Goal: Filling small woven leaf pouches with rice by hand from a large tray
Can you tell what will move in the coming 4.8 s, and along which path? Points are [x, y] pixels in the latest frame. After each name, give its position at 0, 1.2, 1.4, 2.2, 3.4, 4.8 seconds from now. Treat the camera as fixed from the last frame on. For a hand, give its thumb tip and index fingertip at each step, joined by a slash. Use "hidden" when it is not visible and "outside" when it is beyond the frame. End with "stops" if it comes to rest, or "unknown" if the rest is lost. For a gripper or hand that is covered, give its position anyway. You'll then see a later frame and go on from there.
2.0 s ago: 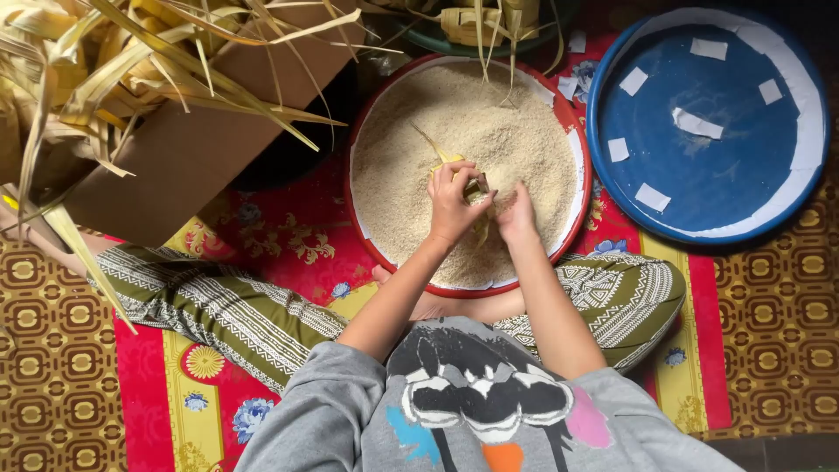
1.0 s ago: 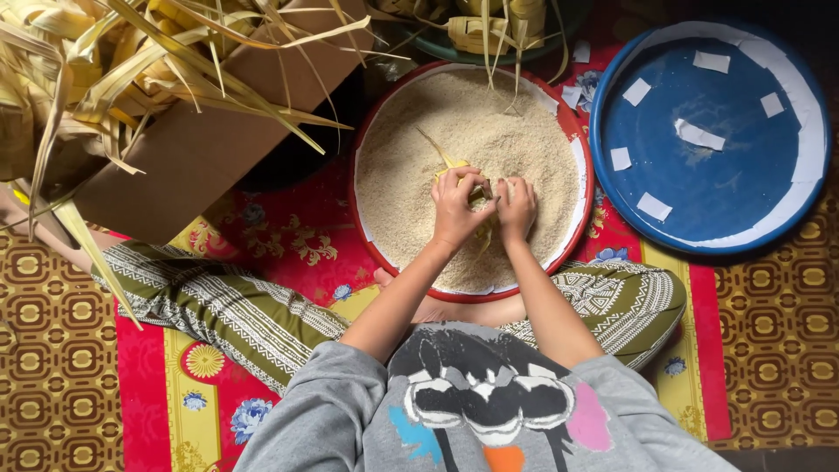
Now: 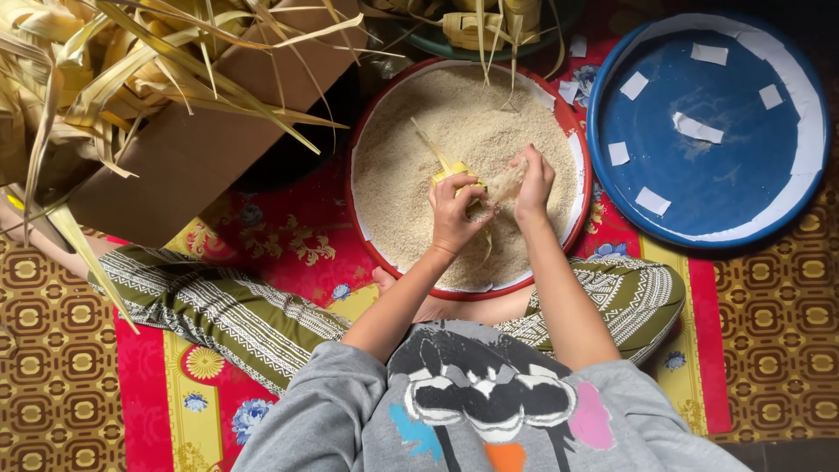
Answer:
right hand: [529, 146]/[521, 164] [518, 145]/[503, 167] [522, 161]/[512, 162] [472, 161]/[479, 146] [548, 162]/[534, 159] [527, 131]/[520, 151]

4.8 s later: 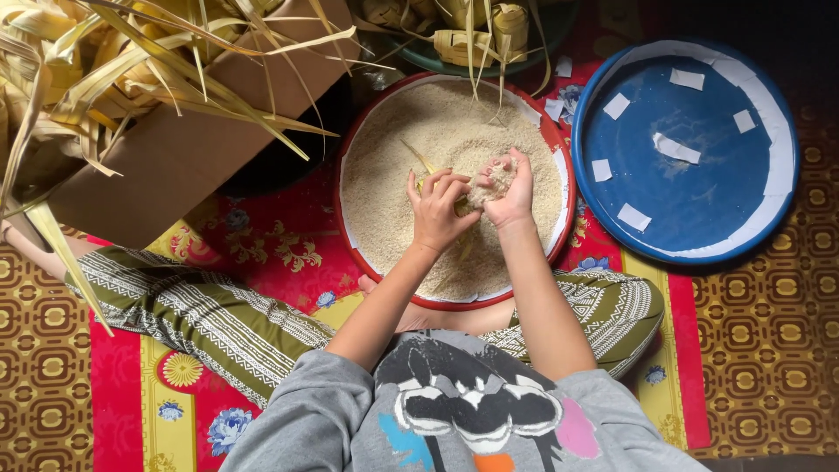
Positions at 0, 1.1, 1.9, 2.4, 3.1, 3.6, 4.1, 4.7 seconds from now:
right hand: [513, 148]/[505, 166] [509, 144]/[504, 162] [515, 176]/[499, 172] [517, 144]/[508, 159] [504, 187]/[489, 196] [522, 147]/[516, 173] [497, 170]/[497, 170] [526, 145]/[519, 170]

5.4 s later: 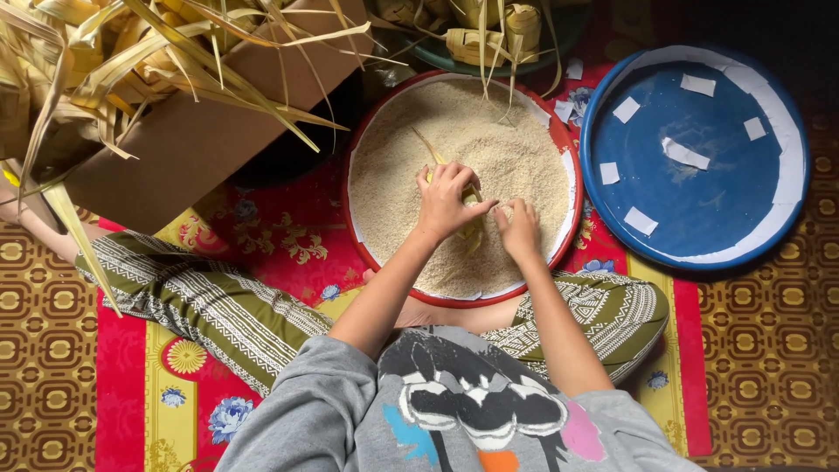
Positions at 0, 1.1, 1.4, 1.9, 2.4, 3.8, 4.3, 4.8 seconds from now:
right hand: [494, 211]/[506, 206] [498, 172]/[491, 173] [486, 225]/[498, 229] [522, 174]/[504, 173] [507, 146]/[498, 166] [489, 175]/[502, 184] [529, 159]/[519, 170] [515, 128]/[513, 161]

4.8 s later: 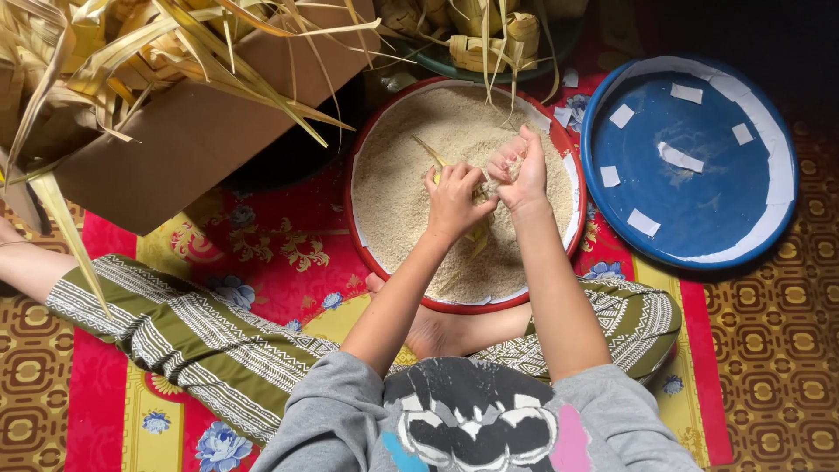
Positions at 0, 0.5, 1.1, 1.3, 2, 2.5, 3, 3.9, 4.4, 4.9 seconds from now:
right hand: [525, 126]/[524, 159] [487, 192]/[487, 187] [532, 137]/[523, 156] [524, 134]/[519, 153] [495, 196]/[494, 185] [533, 153]/[520, 157] [531, 137]/[514, 150] [535, 169]/[523, 166] [537, 135]/[517, 147] [507, 183]/[510, 185]

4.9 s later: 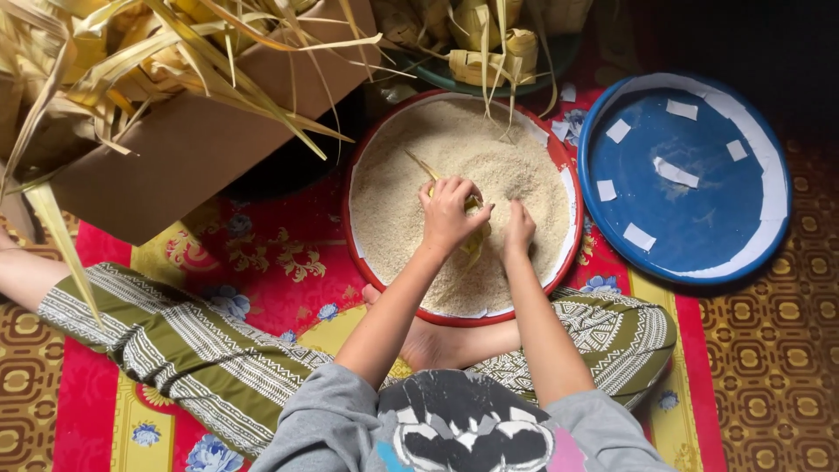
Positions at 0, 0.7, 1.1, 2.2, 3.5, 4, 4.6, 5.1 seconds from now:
right hand: [507, 197]/[509, 198] [531, 151]/[517, 154] [506, 205]/[509, 187] [491, 221]/[498, 214] [525, 204]/[523, 197] [513, 196]/[529, 185] [493, 201]/[491, 191] [536, 210]/[538, 206]

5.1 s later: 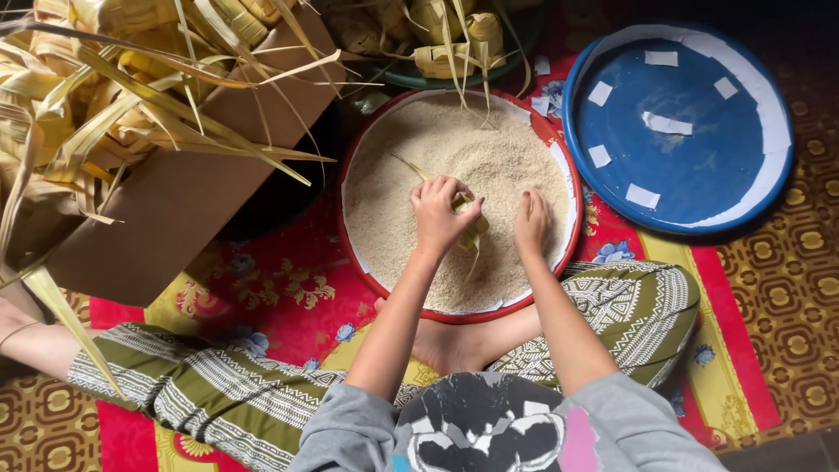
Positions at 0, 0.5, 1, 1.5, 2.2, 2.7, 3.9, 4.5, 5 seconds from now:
yellow woven leaf pouch: [458, 214] [459, 215] [460, 213] [455, 210] [452, 215] [451, 213] [447, 200] stops
left hand: [481, 201]/[466, 199] [480, 202]/[465, 199] [481, 200]/[465, 198] [478, 201]/[462, 195] [480, 210]/[464, 191] [481, 208]/[463, 192] [482, 207]/[471, 180] stops
right hand: [523, 193]/[525, 189] [521, 168]/[523, 160] [533, 198]/[520, 196] [516, 161]/[508, 163] [507, 139]/[497, 152] [491, 193]/[491, 198] [484, 190]/[487, 184] [519, 141]/[511, 156] [489, 199]/[500, 199]

